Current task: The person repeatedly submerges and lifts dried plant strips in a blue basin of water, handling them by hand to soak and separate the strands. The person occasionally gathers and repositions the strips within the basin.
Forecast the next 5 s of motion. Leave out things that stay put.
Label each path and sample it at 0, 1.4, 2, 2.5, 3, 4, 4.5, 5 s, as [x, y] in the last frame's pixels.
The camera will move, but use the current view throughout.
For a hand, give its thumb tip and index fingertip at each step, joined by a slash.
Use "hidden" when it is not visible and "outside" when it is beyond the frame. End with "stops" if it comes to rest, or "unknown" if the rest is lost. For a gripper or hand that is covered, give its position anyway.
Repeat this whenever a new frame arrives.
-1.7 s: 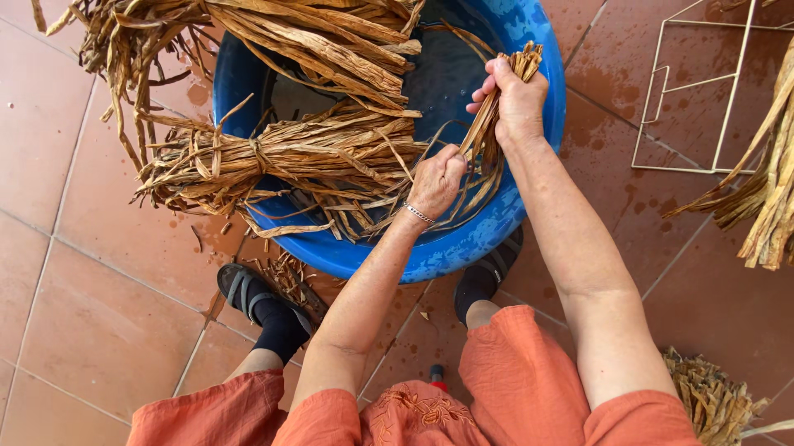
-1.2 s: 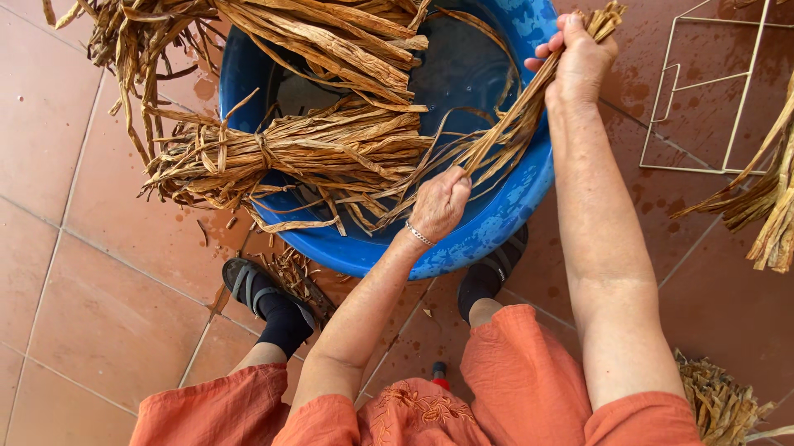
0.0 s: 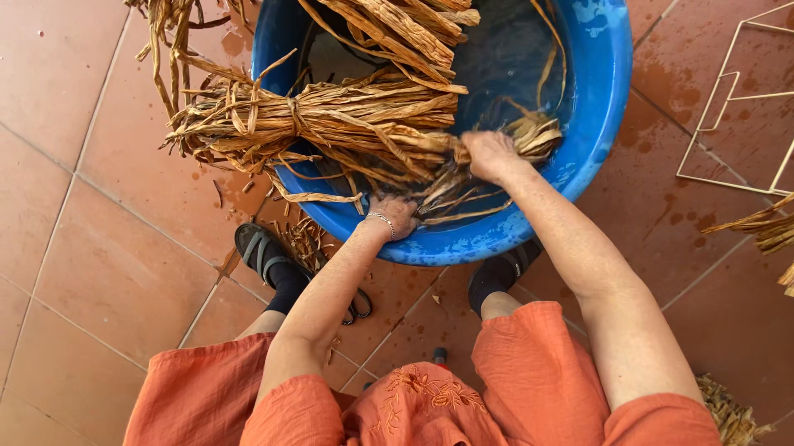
thick bunch of wet plant strips: [527, 139] [540, 139] [554, 130] [573, 115] [537, 145] [492, 154] [571, 138] [568, 131]
left hand: [413, 219]/[416, 202] [525, 105]/[531, 105] [521, 154]/[512, 156] [441, 208]/[435, 210] [421, 199]/[422, 194] [424, 146]/[420, 96] [358, 136]/[360, 81] [471, 126]/[475, 102]
right hand: [485, 156]/[472, 146] [541, 91]/[529, 91] [648, 43]/[629, 52] [736, 16]/[712, 26] [490, 150]/[477, 138] [491, 94]/[495, 96] [715, 75]/[712, 80] [590, 71]/[594, 65]

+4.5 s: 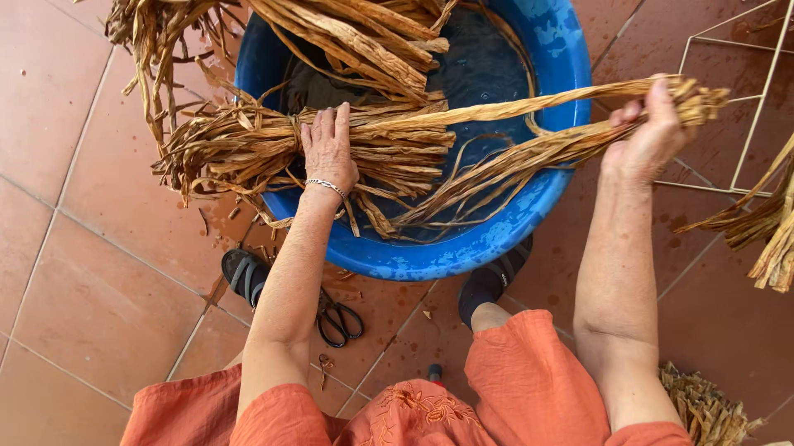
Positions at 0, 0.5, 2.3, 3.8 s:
thick bunch of wet plant strips: [546, 149] [540, 143] [553, 106] [497, 155]
left hand: [342, 157]/[341, 104] [449, 142]/[452, 119] [420, 233]/[414, 237] [339, 161]/[329, 107]
right hand: [671, 85]/[669, 90] [555, 86]/[559, 81] outside [483, 130]/[491, 124]

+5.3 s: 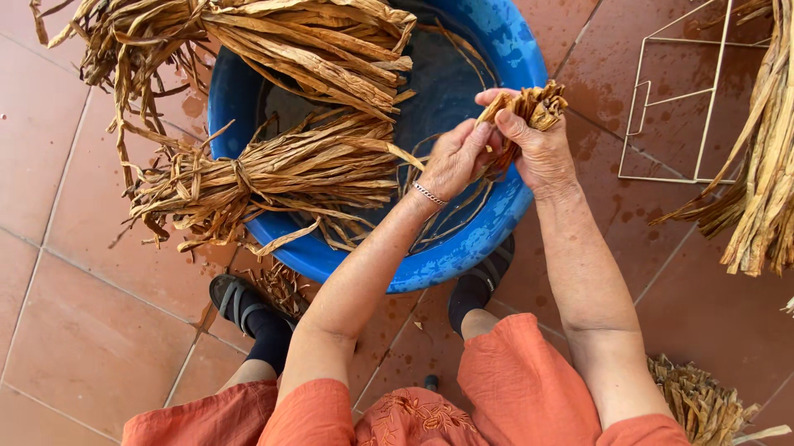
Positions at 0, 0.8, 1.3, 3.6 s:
thick bunch of wet plant strips: [502, 149] [483, 131] [496, 135] [483, 123]
left hand: [487, 125]/[494, 143] [471, 135]/[471, 145] [477, 170]/[475, 173] [401, 234]/[392, 228]
right hand: [499, 113]/[494, 101] [490, 82]/[483, 92] [557, 29]/[546, 43] [536, 42]/[539, 48]

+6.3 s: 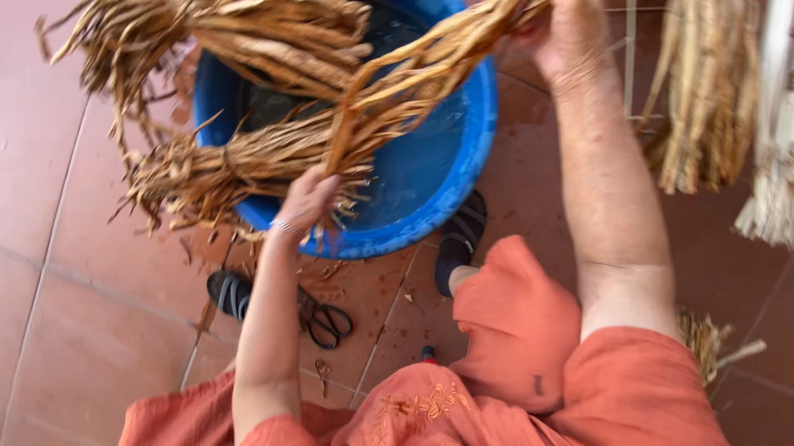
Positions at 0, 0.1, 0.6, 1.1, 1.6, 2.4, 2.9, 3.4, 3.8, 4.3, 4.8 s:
thick bunch of wet plant strips: [416, 77] [413, 75] [451, 119] [669, 70] [660, 90] hidden hidden hidden hidden hidden hidden
short plant-fiber tie: [227, 164] [227, 164] [227, 164] [227, 164] [227, 164] [227, 164] [227, 164] [222, 150] [228, 149] [231, 141] [220, 143]
left hand: [335, 177]/[336, 176] [315, 177]/[316, 182] [327, 91]/[334, 75] [452, 117]/[465, 95] [418, 191]/[421, 182] [325, 192]/[326, 187] [269, 151]/[252, 148] [254, 153]/[250, 142] [253, 155]/[243, 144] [277, 146]/[265, 147] [256, 160]/[251, 153]
right hand: outside [527, 14]/[512, 16] [595, 136]/[583, 138] [720, 153]/[698, 150] [691, 174]/[672, 169] [490, 117]/[487, 112] [327, 152]/[329, 149] [272, 145]/[249, 135] [268, 132]/[277, 133] [258, 122]/[275, 133] [269, 138]/[270, 134]

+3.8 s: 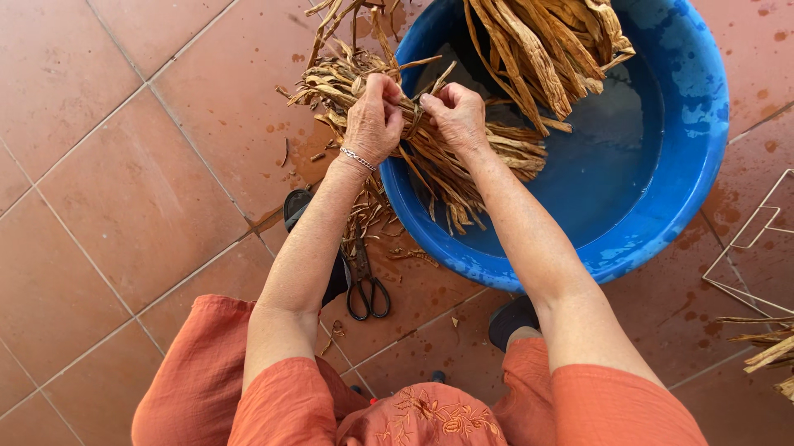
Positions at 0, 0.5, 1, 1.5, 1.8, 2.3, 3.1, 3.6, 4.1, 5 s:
short plant-fiber tie: [411, 107] [417, 101] [405, 96] [415, 112] [407, 100] [361, 111] hidden hidden hidden hidden
thin bunch of long plant strips: hidden hidden hidden hidden hidden hidden hidden hidden [509, 165] [466, 172]
left hand: [398, 111]/[398, 96] [420, 115]/[411, 110] [396, 116]/[397, 107] [418, 127]/[411, 124] [416, 106]/[409, 107] [338, 71]/[337, 78] [400, 270]/[384, 257] [446, 252]/[438, 243] [497, 191]/[500, 164] [468, 173]/[467, 158]
right hand: [422, 97]/[429, 103] [423, 84]/[428, 102] [419, 103]/[422, 100] [425, 155]/[439, 95] [439, 148]/[439, 95] [443, 138]/[437, 81] [497, 178]/[512, 156] [499, 184]/[509, 178] [536, 173]/[539, 164] [490, 233]/[487, 206]

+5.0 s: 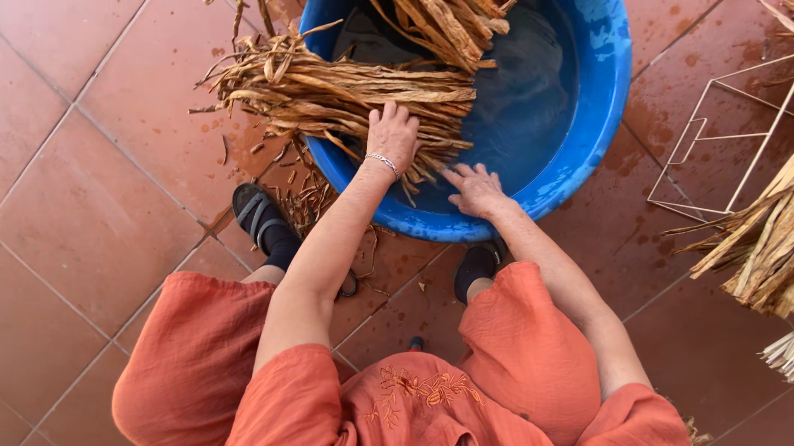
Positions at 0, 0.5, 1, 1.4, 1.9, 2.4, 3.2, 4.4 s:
thin bunch of long plant strips: [411, 138] [390, 146] [416, 156] [421, 161] [501, 170] [550, 164] [470, 220] [545, 152]
left hand: [416, 141]/[412, 126] [441, 152]/[438, 150] [491, 154]/[482, 161] [506, 157]/[495, 160] [484, 180]/[474, 183] [416, 215]/[410, 215] [484, 154]/[481, 153] [423, 217]/[420, 217]
right hand: [452, 197]/[445, 171] [477, 144]/[466, 140] [510, 126]/[489, 132] [565, 86]/[546, 95] [709, 43]/[672, 46] [769, 56]/[744, 59] [504, 136]/[504, 139] [687, 85]/[659, 88]

